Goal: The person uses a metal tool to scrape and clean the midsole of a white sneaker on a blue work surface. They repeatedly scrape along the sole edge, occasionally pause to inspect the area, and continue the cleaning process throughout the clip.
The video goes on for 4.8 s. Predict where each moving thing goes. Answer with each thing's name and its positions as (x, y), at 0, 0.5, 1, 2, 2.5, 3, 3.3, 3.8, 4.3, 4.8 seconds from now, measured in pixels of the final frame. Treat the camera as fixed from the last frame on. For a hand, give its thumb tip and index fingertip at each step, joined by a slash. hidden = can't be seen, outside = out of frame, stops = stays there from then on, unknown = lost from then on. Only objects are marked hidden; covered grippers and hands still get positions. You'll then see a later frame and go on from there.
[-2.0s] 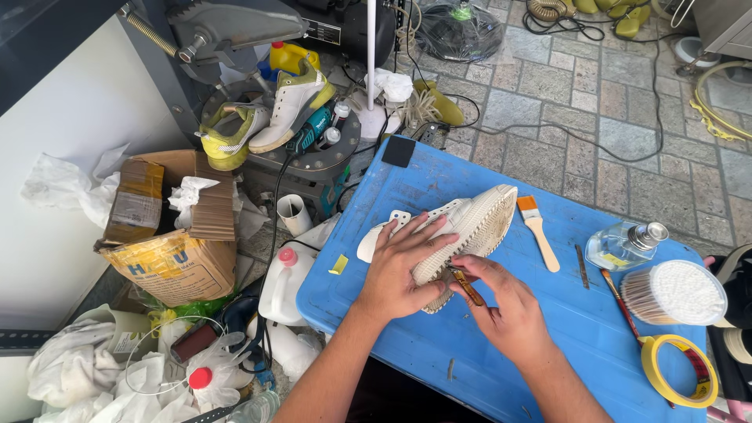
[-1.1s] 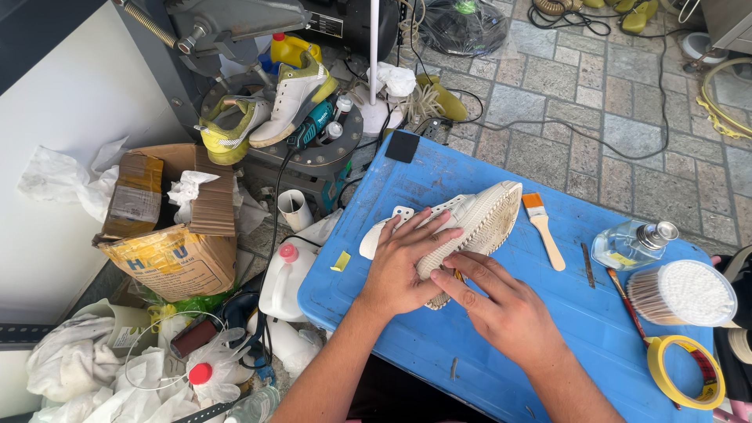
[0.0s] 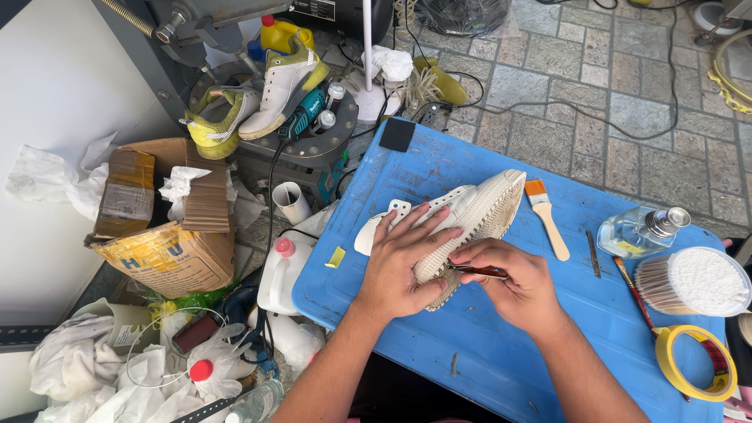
white sneaker with ridged sole: (455, 229) (458, 225) (459, 219) (462, 228) (465, 225) (464, 228) (464, 222) (468, 227) (469, 228) (492, 238)
metal nail clipper: (479, 270) (486, 264) (494, 259) (478, 300) (470, 295) (485, 297) (493, 298) (492, 300) (515, 309) (544, 316)
left hand: (442, 290)/(461, 232) (448, 285)/(466, 228) (460, 266)/(460, 246) (446, 295)/(459, 252) (456, 288)/(461, 247) (458, 294)/(463, 255) (450, 285)/(462, 245) (444, 313)/(473, 244) (483, 320)/(489, 239) (514, 344)/(512, 260)
right hand: (468, 272)/(469, 259) (477, 267)/(488, 253) (486, 263)/(501, 248) (462, 300)/(481, 283) (463, 308)/(457, 296) (461, 300)/(463, 290) (468, 296)/(481, 279) (474, 307)/(491, 280) (496, 319)/(514, 294) (527, 325)/(545, 303)

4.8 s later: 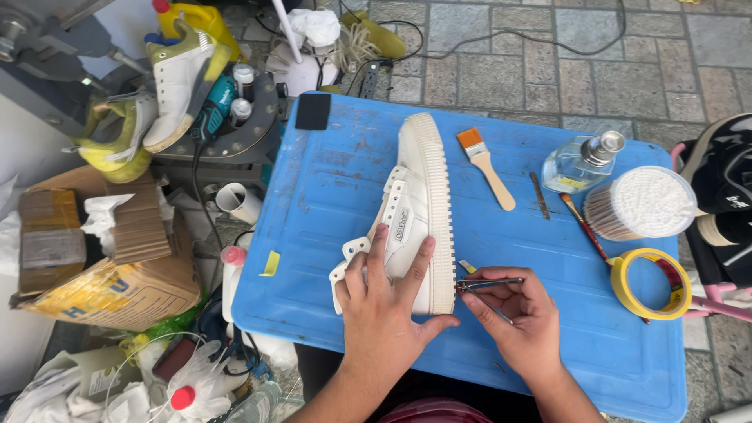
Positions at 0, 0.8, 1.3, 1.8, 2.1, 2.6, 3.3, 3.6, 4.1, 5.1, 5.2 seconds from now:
white sneaker with ridged sole: (414, 221) (433, 217) (434, 217) (440, 213) (418, 208) (407, 209) (412, 210) (415, 211) (419, 211) stops
metal nail clipper: (486, 288) (513, 269) (517, 265) (529, 264) (504, 266) (478, 284) (475, 292) (473, 290) (474, 291) (475, 280) (475, 280)
left hand: (458, 327)/(434, 242) (489, 314)/(456, 238) (491, 317)/(455, 239) (512, 307)/(454, 237) (462, 296)/(430, 226) (450, 295)/(419, 225) (446, 297)/(424, 230) (453, 308)/(431, 235) (463, 317)/(440, 238) stops
right hand: (471, 301)/(485, 273) (490, 280)/(509, 258) (499, 270)/(505, 262) (510, 280)/(520, 254) (495, 282)/(497, 260) (458, 288)/(470, 272) (466, 291)/(471, 272) (471, 297)/(472, 282) (472, 293)/(470, 279) (466, 289)/(462, 276) (466, 288)/(460, 275)

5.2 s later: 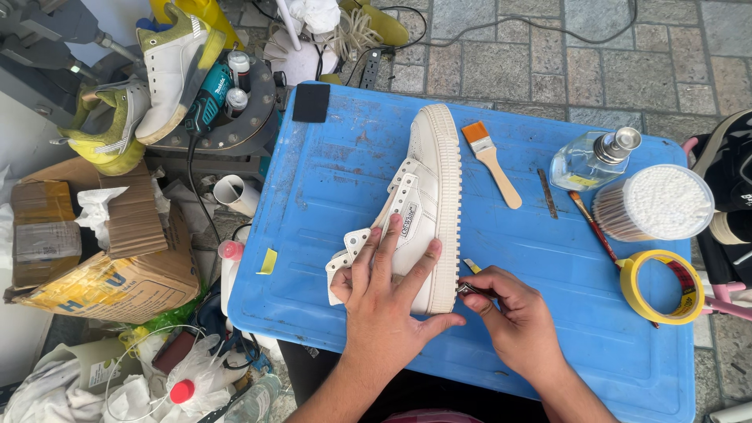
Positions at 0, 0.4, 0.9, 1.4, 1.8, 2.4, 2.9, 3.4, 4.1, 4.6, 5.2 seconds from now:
white sneaker with ridged sole: (419, 216) (421, 215) (423, 215) (424, 219) (439, 221) (443, 226) (460, 232) (458, 234) (460, 237) (466, 241) (470, 241)
metal nail clipper: (475, 290) (471, 289) (472, 292) (474, 299) (488, 304) (517, 331) (520, 337) (519, 344) (518, 329) (517, 326) (512, 300)
left hand: (465, 329)/(437, 246) (467, 328)/(439, 245) (472, 331)/(440, 248) (473, 336)/(441, 250) (490, 337)/(455, 252) (496, 343)/(463, 257) (504, 345)/(505, 301) (496, 338)/(501, 327) (506, 335)/(496, 337) (496, 341)/(484, 338) (513, 351)/(508, 265)
right hand: (465, 299)/(460, 285) (467, 294)/(459, 282) (472, 297)/(464, 285) (474, 305)/(466, 293) (489, 311)/(480, 297) (515, 338)/(505, 323) (520, 344)/(510, 329) (517, 352)/(509, 336) (521, 341)/(507, 321) (520, 339)/(506, 319) (517, 310)/(512, 297)

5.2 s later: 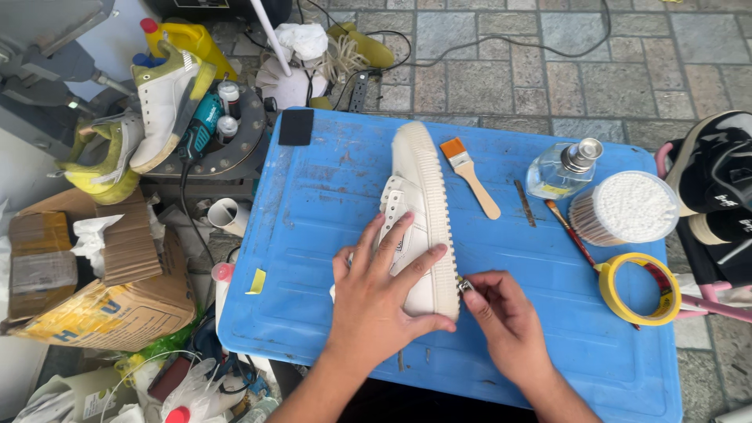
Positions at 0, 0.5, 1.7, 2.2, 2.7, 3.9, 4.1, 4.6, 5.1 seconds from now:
white sneaker with ridged sole: (411, 229) (421, 219) (422, 218) (420, 216) (417, 216) (412, 216) (411, 215) (412, 212) (415, 210)
metal nail clipper: (466, 288) (487, 277) (490, 270) (489, 270) (541, 259) (478, 269) (475, 268) (477, 269) (516, 264)
left hand: (456, 331)/(444, 248) (481, 321)/(454, 238) (482, 321)/(465, 241) (483, 315)/(475, 249) (499, 305)/(468, 248) (488, 306)/(469, 255) (485, 303)/(467, 254) (492, 305)/(471, 251) (475, 289)/(461, 260)
right hand: (471, 297)/(467, 285) (499, 284)/(485, 269) (488, 278)/(478, 261) (491, 274)/(481, 262) (544, 264)/(541, 251) (480, 277)/(479, 281) (486, 279)/(481, 275) (492, 273)/(483, 264) (520, 266)/(520, 258)

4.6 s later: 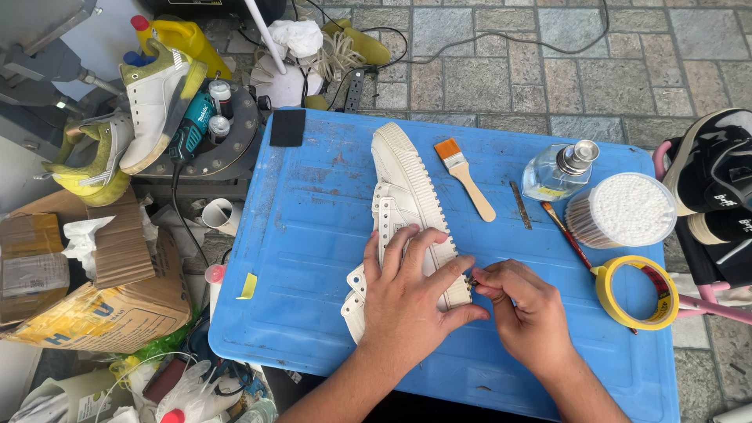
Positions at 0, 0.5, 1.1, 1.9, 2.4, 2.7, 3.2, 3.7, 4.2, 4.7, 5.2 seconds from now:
white sneaker with ridged sole: (407, 224) (410, 223) (388, 222) (392, 217) (388, 214) (385, 212) (393, 213) stops
metal nail clipper: (474, 282) (515, 275) (482, 290) (443, 280) (434, 274) (440, 277) (441, 269) (437, 272) (436, 270) (435, 276) (442, 276)
left hand: (488, 321)/(467, 265) (471, 304)/(457, 275) (434, 311)/(422, 234) (446, 330)/(429, 236) (440, 331)/(428, 236) (441, 328)/(427, 230) (449, 326)/(434, 233) (448, 325)/(431, 231) (446, 322)/(434, 232) (450, 326)/(440, 242) (453, 329)/(442, 240)
right hand: (488, 286)/(479, 277) (517, 279)/(517, 271) (482, 301)/(474, 278) (450, 289)/(446, 281) (439, 287)/(439, 287) (449, 287)/(440, 285) (454, 281)/(444, 281) (453, 281)/(443, 283) (449, 280)/(448, 285) (446, 280)/(443, 284) (451, 282)/(441, 280)

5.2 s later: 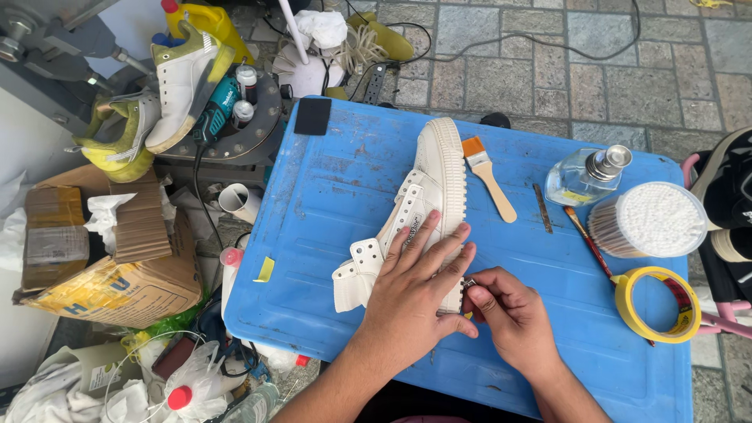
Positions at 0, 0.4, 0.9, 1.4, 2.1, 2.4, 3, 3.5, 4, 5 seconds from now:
white sneaker with ridged sole: (423, 221) (425, 221) (424, 221) (423, 220) (425, 221) (424, 219) (420, 222) (420, 223) (418, 228) (369, 213)
metal nail clipper: (470, 284) (472, 287) (477, 292) (480, 292) (500, 284) (516, 279) (515, 279) (513, 280) (502, 294) (517, 303)
small yellow blade: (469, 315) (469, 315) (469, 315) (469, 315) (469, 315) (469, 315) (469, 315) (469, 315) (469, 315) (438, 297)
left hand: (476, 337)/(472, 248) (477, 338)/(472, 249) (477, 344)/(472, 249) (467, 292)/(456, 297) (477, 306)/(467, 301) (460, 304)/(453, 302) (472, 289)/(483, 294) (466, 267)/(460, 255) (462, 338)/(426, 260) (371, 275)/(351, 201)
right hand: (474, 289)/(464, 286) (474, 291)/(464, 286) (478, 298)/(469, 290) (482, 297)/(472, 292) (499, 292)/(490, 286) (514, 283)/(503, 279) (486, 294)/(495, 276) (456, 306)/(454, 295) (498, 305)/(502, 284) (448, 310)/(446, 293)

